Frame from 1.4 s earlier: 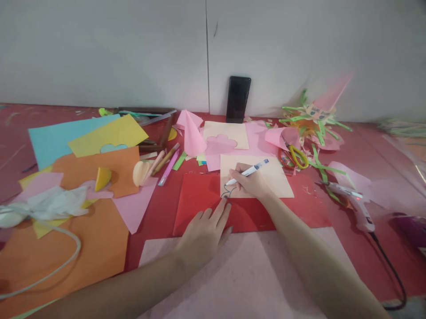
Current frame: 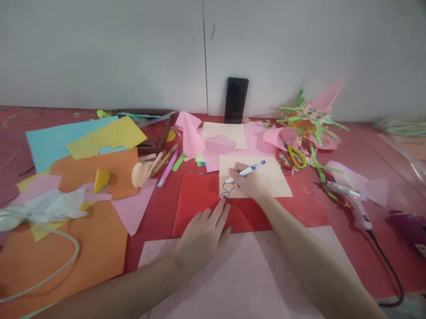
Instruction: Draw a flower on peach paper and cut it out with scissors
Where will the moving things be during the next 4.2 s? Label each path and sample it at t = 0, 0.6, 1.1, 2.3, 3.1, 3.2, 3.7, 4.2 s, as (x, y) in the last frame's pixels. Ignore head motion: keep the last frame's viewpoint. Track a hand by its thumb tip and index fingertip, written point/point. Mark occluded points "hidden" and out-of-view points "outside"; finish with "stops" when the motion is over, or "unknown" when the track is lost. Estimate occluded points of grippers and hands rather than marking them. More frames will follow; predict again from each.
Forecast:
white marker pen: (245, 172) (247, 171) (248, 171) (249, 171) (252, 169) stops
right hand: (230, 170)/(239, 180) (232, 169)/(241, 180) (235, 168)/(243, 178) (236, 168)/(244, 177) (238, 168)/(245, 176) (237, 168)/(243, 177) (240, 169)/(247, 176) (240, 169)/(247, 176)

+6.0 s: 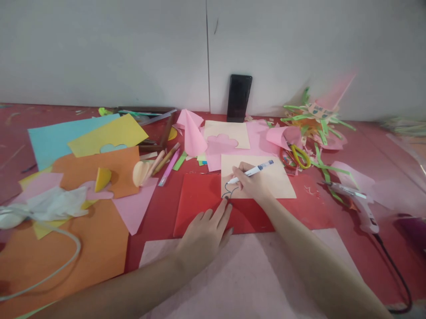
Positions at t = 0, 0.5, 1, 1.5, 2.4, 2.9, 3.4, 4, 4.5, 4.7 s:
white marker pen: (251, 172) (248, 174) (247, 174) (256, 170) (261, 174) (260, 175) (260, 174) (261, 174) (279, 174) (278, 175)
left hand: (229, 228)/(230, 207) (229, 228)/(230, 207) (229, 228)/(230, 207) (228, 226)/(232, 207) (244, 217)/(244, 201) (243, 218)/(244, 203) (243, 218)/(244, 202) (243, 217)/(243, 202) (248, 220)/(245, 202) (251, 221)/(245, 201)
right hand: (234, 169)/(241, 180) (231, 174)/(241, 183) (233, 177)/(245, 181) (241, 169)/(248, 176) (244, 168)/(252, 181) (243, 169)/(249, 182) (243, 169)/(249, 182) (245, 172)/(253, 182) (265, 163)/(266, 178) (262, 163)/(264, 178)

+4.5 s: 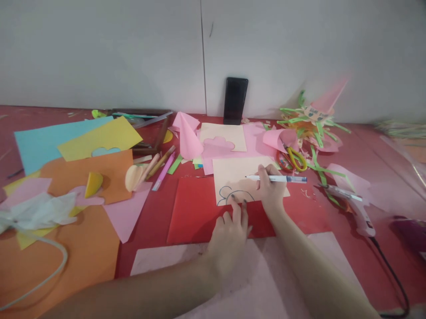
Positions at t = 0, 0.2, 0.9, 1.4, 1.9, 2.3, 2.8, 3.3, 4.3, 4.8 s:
white marker pen: (276, 178) (275, 179) (270, 175) (266, 180) (253, 180) stops
right hand: (262, 166)/(263, 182) (259, 167)/(261, 182) (255, 166)/(259, 179) (249, 169)/(252, 185) (237, 173)/(245, 187) (237, 175)/(244, 188) stops

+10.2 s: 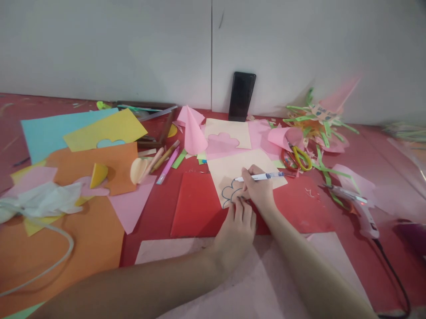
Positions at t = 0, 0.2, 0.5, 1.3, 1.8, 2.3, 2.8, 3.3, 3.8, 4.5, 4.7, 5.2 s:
white marker pen: (260, 177) (259, 177) (257, 177) (259, 177) (260, 177) (262, 177) (265, 176) (266, 176) (267, 176) (268, 176) stops
right hand: (244, 170)/(250, 183) (243, 170)/(248, 184) (241, 172)/(247, 184) (244, 170)/(249, 184) (245, 169)/(249, 183) (247, 169)/(251, 183) (251, 167)/(255, 181) (251, 168)/(256, 181) (253, 169)/(258, 182) (255, 173)/(264, 182) stops

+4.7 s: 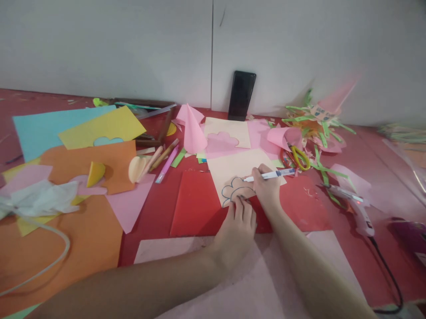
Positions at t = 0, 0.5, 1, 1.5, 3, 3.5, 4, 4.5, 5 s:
right hand: (255, 171)/(263, 180) (256, 173)/(264, 181) (250, 166)/(254, 181) (252, 169)/(258, 181) (251, 169)/(258, 181) (254, 172)/(261, 181) (255, 172)/(262, 181) (255, 173)/(261, 182) (254, 166)/(258, 181)

